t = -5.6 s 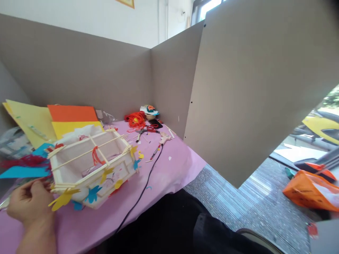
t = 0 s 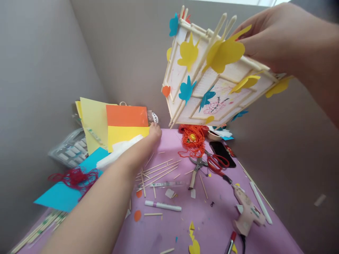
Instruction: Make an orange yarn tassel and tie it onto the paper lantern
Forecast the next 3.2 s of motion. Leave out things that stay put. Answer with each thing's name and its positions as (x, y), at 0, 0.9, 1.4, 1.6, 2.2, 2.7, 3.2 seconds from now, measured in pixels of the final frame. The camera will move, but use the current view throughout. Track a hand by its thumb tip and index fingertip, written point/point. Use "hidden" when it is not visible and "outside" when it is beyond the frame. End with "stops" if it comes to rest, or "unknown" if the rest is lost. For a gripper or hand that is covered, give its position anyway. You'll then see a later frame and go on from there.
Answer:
paper lantern with stick frame: (215, 74) (227, 87) (194, 100) (175, 110) (170, 129) (171, 130) (173, 131)
clear plastic bag with white label: hidden (160, 121) (160, 121) (153, 120) (134, 117) stops
orange yarn bundle: (193, 138) (199, 141) stops
right hand: (226, 57)/(224, 58) (237, 67)/(233, 65) (200, 82)/(200, 83) (183, 95)/(184, 97) (171, 118)/(171, 118) stops

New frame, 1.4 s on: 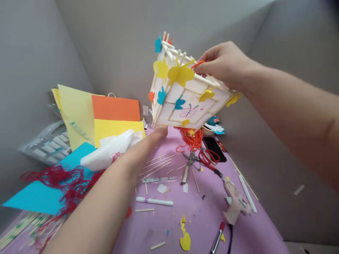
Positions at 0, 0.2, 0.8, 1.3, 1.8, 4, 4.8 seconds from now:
paper lantern with stick frame: (188, 90) (169, 102) (164, 123) (165, 124) (167, 125) (172, 147) (172, 147)
clear plastic bag with white label: (146, 113) (139, 112) (123, 109) (126, 110) (127, 110) (124, 144) (124, 144)
right hand: (195, 72)/(196, 73) (177, 87)/(177, 89) (164, 111)/(164, 112) (165, 113)/(165, 113) (164, 113)/(165, 111) (223, 249)/(215, 230) outside/(187, 228)

